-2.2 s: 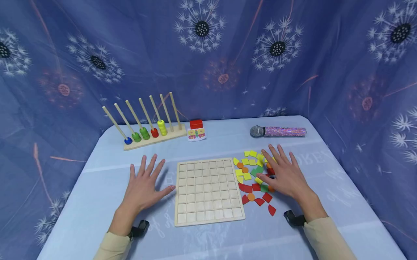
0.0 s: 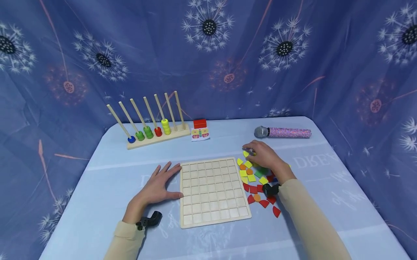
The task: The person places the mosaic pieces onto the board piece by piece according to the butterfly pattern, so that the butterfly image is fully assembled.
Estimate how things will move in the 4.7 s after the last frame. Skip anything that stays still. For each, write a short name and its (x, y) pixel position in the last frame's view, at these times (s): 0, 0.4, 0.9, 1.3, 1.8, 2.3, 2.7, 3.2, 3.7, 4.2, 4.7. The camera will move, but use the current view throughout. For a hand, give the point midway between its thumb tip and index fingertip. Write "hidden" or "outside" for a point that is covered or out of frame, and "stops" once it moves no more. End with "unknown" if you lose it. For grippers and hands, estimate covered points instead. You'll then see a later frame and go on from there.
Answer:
yellow quarter-circle mosaic piece: (246, 154) (247, 156) (244, 154) (228, 159) (209, 170) (209, 169) (208, 168) (198, 169) (186, 173) stops
right hand: (245, 155) (247, 157) (244, 156) (227, 161) (213, 165) (207, 170) (207, 170) (196, 171) (186, 176) stops

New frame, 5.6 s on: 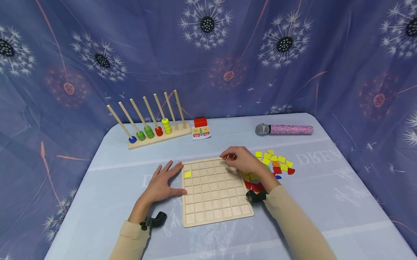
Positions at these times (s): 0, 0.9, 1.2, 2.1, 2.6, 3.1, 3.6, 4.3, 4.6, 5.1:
yellow square mosaic piece: (250, 163) (250, 163) (250, 163) (247, 160) (232, 163) (209, 168) (197, 172) stops
right hand: (223, 161) (252, 164) (252, 164) (248, 163) (232, 164) (209, 170) (197, 174) (196, 175) (201, 171) (228, 158)

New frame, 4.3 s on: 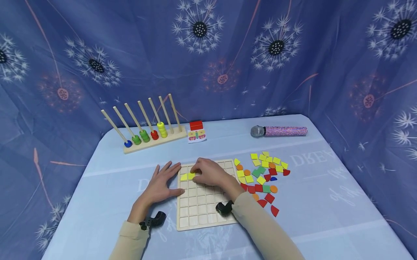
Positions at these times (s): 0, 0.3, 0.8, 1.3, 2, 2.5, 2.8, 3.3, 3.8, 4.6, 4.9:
yellow quarter-circle mosaic piece: (237, 162) (237, 162) (237, 162) (237, 163) (237, 162) (219, 166) (207, 169) (198, 175) stops
right hand: (192, 178) (196, 174) (223, 160) (238, 163) (235, 164) (218, 168) (207, 173) (199, 178) (200, 175) (236, 169) (240, 173)

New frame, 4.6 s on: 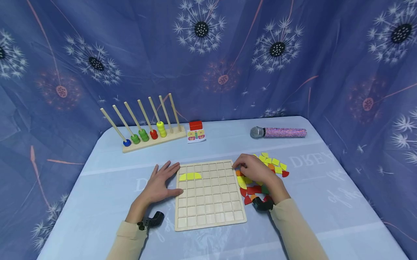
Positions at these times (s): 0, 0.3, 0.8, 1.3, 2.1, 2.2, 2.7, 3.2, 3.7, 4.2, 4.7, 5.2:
orange round mosaic piece: (238, 173) (240, 173) (238, 171) (228, 171) (206, 174) stops
right hand: (236, 169) (240, 174) (237, 174) (227, 173) (203, 176) (203, 176) (214, 173) (239, 171) (242, 181) (242, 187) (247, 187) (243, 189)

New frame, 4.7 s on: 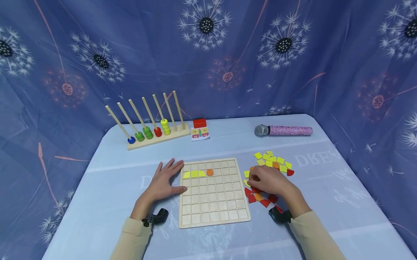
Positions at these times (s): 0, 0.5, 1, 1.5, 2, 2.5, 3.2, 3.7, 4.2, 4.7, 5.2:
yellow quarter-circle mosaic piece: (246, 183) (246, 184) (246, 181) (237, 172) (219, 171) stops
yellow square mosaic piece: (247, 173) (247, 173) (247, 173) (247, 173) (247, 173) (247, 173) (247, 173) (247, 169) (244, 169) (230, 169) (226, 171)
right hand: (251, 186) (247, 188) (246, 185) (237, 175) (220, 172) (220, 174) (248, 169) (247, 172) (245, 172) (230, 171) (226, 172)

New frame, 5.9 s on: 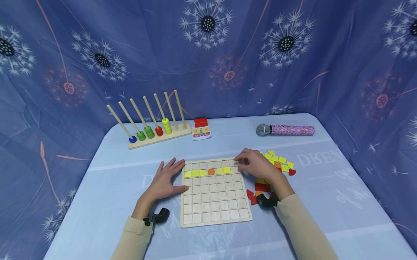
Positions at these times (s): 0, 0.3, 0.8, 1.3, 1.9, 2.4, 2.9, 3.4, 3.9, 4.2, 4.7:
yellow quarter-circle mosaic piece: (271, 152) (271, 152) (271, 152) (271, 152) (260, 156) (255, 159) (260, 159) (258, 160) (255, 159) (247, 162) (234, 168)
yellow square mosaic piece: (260, 155) (260, 155) (260, 155) (260, 155) (254, 158) (249, 160) (249, 159) (249, 159) (249, 159) hidden hidden
right hand: (237, 165) (248, 158) (264, 154) (273, 154) (260, 156) (253, 159) (260, 159) (259, 162) (256, 162) (248, 164) (236, 171)

